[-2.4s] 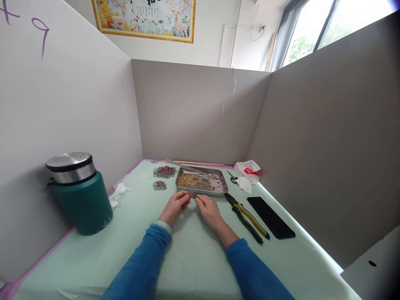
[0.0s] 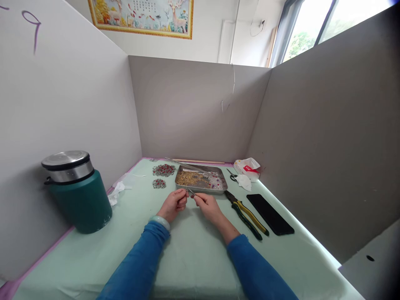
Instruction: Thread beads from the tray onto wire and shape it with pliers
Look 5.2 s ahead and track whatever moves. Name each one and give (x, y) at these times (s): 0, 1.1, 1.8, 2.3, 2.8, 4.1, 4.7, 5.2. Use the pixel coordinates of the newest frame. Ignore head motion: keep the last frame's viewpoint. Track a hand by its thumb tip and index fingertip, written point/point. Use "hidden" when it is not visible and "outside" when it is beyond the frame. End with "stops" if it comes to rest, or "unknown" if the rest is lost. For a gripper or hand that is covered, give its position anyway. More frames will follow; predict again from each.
right hand: (196, 197)/(198, 206) (196, 199)/(194, 199) (198, 197)/(195, 202) (197, 198)/(193, 202) (194, 198)/(189, 203) (195, 198)/(195, 202) (194, 200)/(195, 202) (198, 196)/(197, 199)

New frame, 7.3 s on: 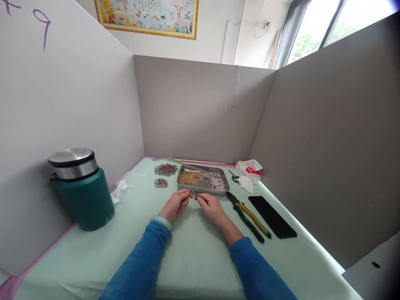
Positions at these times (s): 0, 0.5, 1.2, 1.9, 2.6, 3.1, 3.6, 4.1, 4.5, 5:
small black-handled pliers: (196, 195) (192, 197) (200, 194) (205, 213) stops
beaded wire piece: (191, 194) (189, 196) (193, 194) (198, 199) (198, 199) (196, 199) (197, 197) (197, 197) (197, 197) (200, 201)
left hand: (190, 194)/(190, 197) (190, 196)/(190, 199) (191, 199)/(194, 196) (198, 200)/(197, 203) (200, 200)/(197, 204) (197, 197)/(195, 200) (196, 199)/(196, 195) (197, 197)/(196, 195) (198, 196)/(197, 198) (200, 198)/(197, 205)
right hand: (198, 198)/(195, 203) (194, 200)/(194, 203) (201, 197)/(199, 200) (199, 195)/(196, 197) (199, 196)/(199, 198) (198, 195)/(198, 196) (199, 196)/(198, 195) (199, 195)/(199, 194) (198, 194)/(198, 196) (199, 194)/(201, 197)

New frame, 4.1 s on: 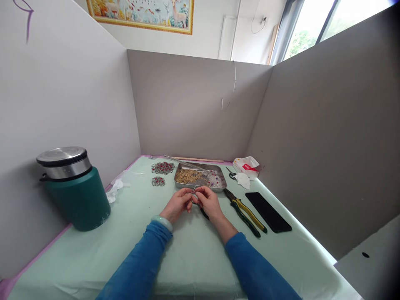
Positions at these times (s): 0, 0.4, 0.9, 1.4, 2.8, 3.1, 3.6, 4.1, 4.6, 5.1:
left hand: (194, 195)/(193, 193) (195, 193)/(194, 196) (198, 195)/(195, 202) (195, 193)/(194, 198) (196, 193)/(194, 196) (198, 194)/(194, 198) (198, 196)/(197, 203) (196, 192)/(200, 202) (198, 198)/(198, 203) (192, 192)/(195, 190)

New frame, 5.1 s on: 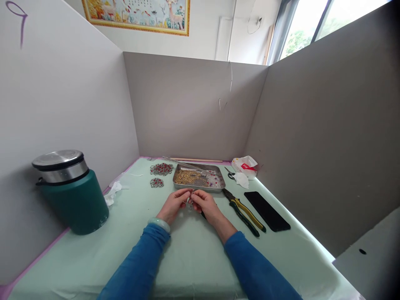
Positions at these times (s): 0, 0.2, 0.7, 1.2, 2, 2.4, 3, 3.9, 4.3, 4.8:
left hand: (191, 193)/(194, 191) (191, 193)/(192, 193) (191, 193)/(192, 193) (192, 194)/(192, 194) (190, 189)/(192, 193) (190, 191)/(192, 195) (193, 194)/(193, 199) (197, 198)/(194, 204) (196, 197)/(194, 202) (194, 198)/(195, 199)
right hand: (192, 195)/(192, 199) (190, 197)/(190, 201) (190, 197)/(190, 203) (190, 197)/(190, 203) (196, 191)/(196, 192) (195, 192)/(195, 191) (198, 189)/(195, 194) (197, 194)/(197, 200) (194, 193)/(195, 197) (196, 191)/(195, 193)

